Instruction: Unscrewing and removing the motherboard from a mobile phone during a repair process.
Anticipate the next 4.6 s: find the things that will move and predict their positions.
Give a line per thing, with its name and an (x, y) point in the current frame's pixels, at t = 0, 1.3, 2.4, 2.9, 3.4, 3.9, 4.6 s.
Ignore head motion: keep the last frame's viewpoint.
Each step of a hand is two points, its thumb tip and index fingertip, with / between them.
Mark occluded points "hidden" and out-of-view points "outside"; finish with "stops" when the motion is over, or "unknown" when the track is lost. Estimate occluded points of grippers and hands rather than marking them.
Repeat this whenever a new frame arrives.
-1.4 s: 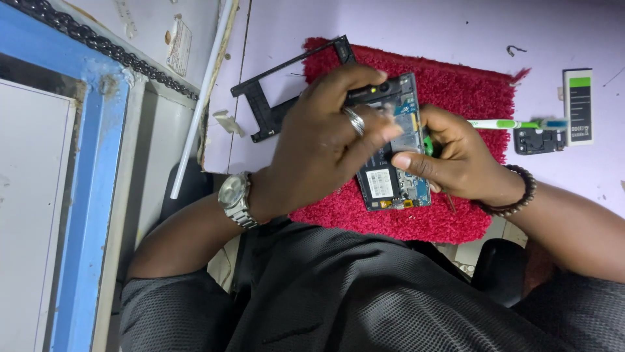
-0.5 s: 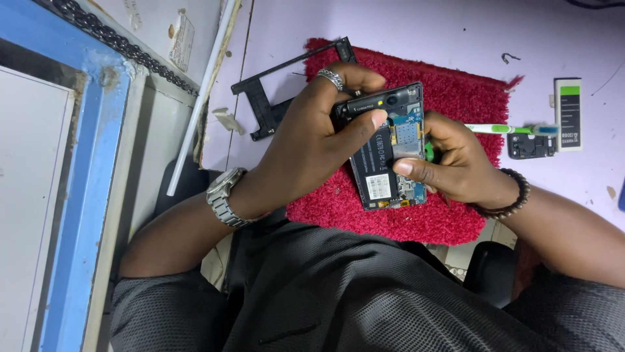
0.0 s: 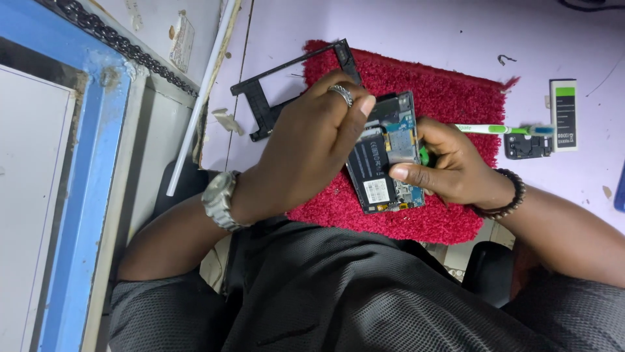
opened mobile phone: (383, 154) (381, 154) (382, 150) (391, 137) stops
green-handled screwdriver: (424, 155) (422, 153) (426, 152) (434, 141) stops
blue motherboard with metal shields: (403, 153) (401, 151) (405, 148) (414, 137) (415, 137) (415, 138) (413, 142)
left hand: (369, 102)/(349, 135) (374, 117)/(390, 94) (358, 81)/(386, 86) (355, 83)/(377, 71) (367, 103)/(382, 71) (358, 96)/(378, 75) (353, 91)/(376, 79)
right hand: (395, 172)/(394, 155) (394, 169)/(396, 155) (397, 167)/(396, 149) (408, 150)/(402, 125) (412, 148)/(404, 126) (411, 150)/(406, 127) (408, 155)/(401, 131)

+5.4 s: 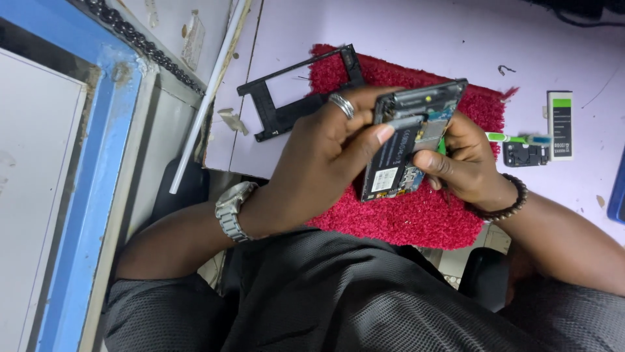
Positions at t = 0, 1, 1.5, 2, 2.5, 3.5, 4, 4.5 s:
opened mobile phone: (408, 142) (404, 134) (358, 168) (351, 171) (352, 170) (352, 169) (358, 164) (363, 154)
green-handled screwdriver: (441, 147) (442, 144) (488, 105) hidden hidden hidden (459, 139) (453, 114)
blue motherboard with metal shields: (428, 143) (424, 140) (371, 180) (365, 185) (361, 190) (360, 191) (372, 176) (366, 171)
left hand: (384, 131)/(393, 95) (397, 135)/(389, 98) (369, 152)/(371, 107) (362, 151)/(349, 132) (360, 144)/(356, 127) (357, 143)/(361, 124) (369, 145)/(362, 110) (360, 169)/(369, 111)
right hand: (420, 157)/(412, 132) (417, 155)/(410, 125) (449, 102)/(457, 104) (374, 161)/(391, 136) (375, 154)/(380, 149) (377, 152)/(377, 145) (441, 87)/(432, 119) (483, 93)/(459, 93)

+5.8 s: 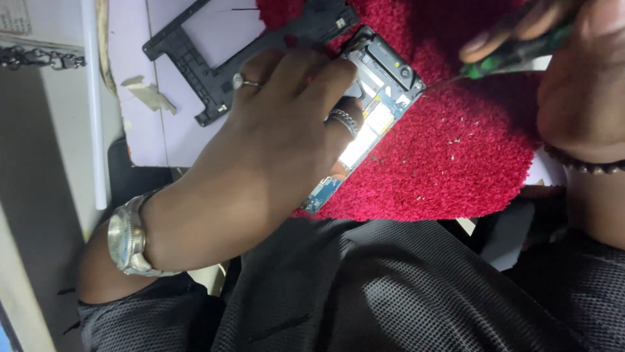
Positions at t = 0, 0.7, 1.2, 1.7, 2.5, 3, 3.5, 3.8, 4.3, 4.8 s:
opened mobile phone: (361, 112) (361, 112) (356, 117) (370, 106) (360, 97) (358, 96) (358, 101) (358, 102) (349, 106) (349, 104)
green-handled screwdriver: (498, 61) (480, 37) (476, 20) outside outside outside outside outside (580, 24) (403, 182)
blue motherboard with metal shields: (361, 142) (362, 140) (364, 136) (377, 133) (374, 120) (374, 119) (372, 122) (371, 124) (365, 126) (365, 116)
left hand: (337, 130)/(340, 103) (325, 199)/(346, 102) (360, 151)/(323, 58) (360, 100)/(347, 62) (357, 81)/(352, 41) (361, 85)/(350, 50) (357, 94)/(346, 31) (360, 102)/(349, 49) (357, 98)/(327, 77) (349, 94)/(332, 71)
right hand: (585, 14)/(512, 38) outside outside/(478, 5) outside outside outside outside (507, 2)/(490, 13) (529, 35)/(519, 74) (366, 124)/(378, 133)

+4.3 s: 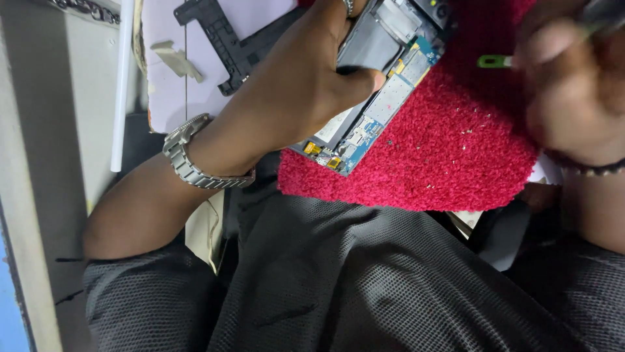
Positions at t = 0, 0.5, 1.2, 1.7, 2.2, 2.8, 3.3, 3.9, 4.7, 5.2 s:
green-handled screwdriver: (596, 20) (420, 159) (411, 162) (407, 155) (482, 116) (484, 58) (470, 70) (460, 56) (458, 55) outside
blue motherboard with metal shields: (390, 100) (389, 91) (400, 85) (400, 82) (390, 95) (384, 99) (384, 99) (384, 98) (389, 97) (389, 93)
left hand: (383, 72)/(358, 47) (375, 69)/(361, 43) (382, 62)/(352, 53) (382, 57)/(354, 45) (369, 70)/(351, 57) (359, 62)/(322, 57) (379, 49)/(341, 56) (376, 40)/(345, 44) (381, 43)/outside (379, 52)/(375, 6)
right hand: (546, 29)/(534, 66) (388, 100)/(399, 111) (404, 97)/(389, 108) (404, 105)/(395, 104) (448, 107)/(434, 78) outside/(531, 25) (531, 17)/(507, 77) (500, 0)/(483, 17) (481, 0)/(473, 27) outside

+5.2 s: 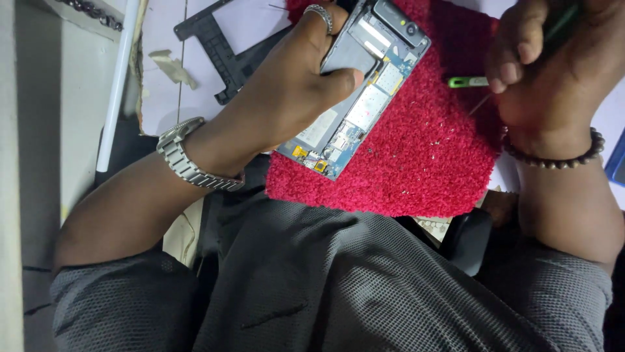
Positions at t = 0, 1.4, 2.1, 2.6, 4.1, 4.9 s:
opened mobile phone: (353, 90) (355, 82) (358, 81) (359, 83) (366, 85) (352, 85)
green-handled screwdriver: (547, 41) (455, 71) (468, 46) (472, 45) (464, 40) (465, 61)
blue motherboard with metal shields: (367, 108) (373, 98) (381, 100) (382, 100) (384, 100) (380, 93)
left hand: (358, 73)/(354, 37) (357, 64)/(361, 41) (360, 67)/(366, 30) (361, 68)/(367, 30) (383, 81)/(371, 73) (375, 71)/(371, 72)
right hand: outside/(543, 51) (400, 71)/(415, 41) (409, 48)/(422, 60) (416, 43)/(425, 57) (418, 39)/(428, 50) (416, 48)/(441, 43)

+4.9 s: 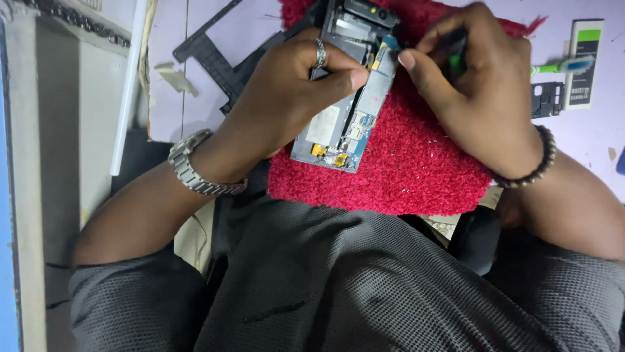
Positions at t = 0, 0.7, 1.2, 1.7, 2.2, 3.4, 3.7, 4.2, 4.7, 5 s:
green-handled screwdriver: (455, 61) (374, 167) (385, 157) (501, 93) (459, 95) (433, 105) (416, 122) (412, 119) (425, 86) (433, 81)
blue motherboard with metal shields: (373, 96) (368, 95) (368, 95) (365, 98) (365, 100) (366, 98) (367, 98) (363, 98) stops
left hand: (363, 75)/(362, 77) (351, 76)/(365, 77) (349, 79)/(364, 76) (348, 78)/(357, 76) (357, 83)/(352, 55) (358, 85)/(343, 63) (360, 82)/(348, 47) unknown
right hand: (407, 50)/(431, 45) (339, 173)/(342, 140) (353, 170)/(350, 141) (451, 77)/(430, 95) (522, 90)/(478, 75) (481, 56)/(453, 87) (465, 102)/(435, 99) (465, 94)/(435, 93) (477, 46)/(442, 58) (411, 84)/(430, 69)

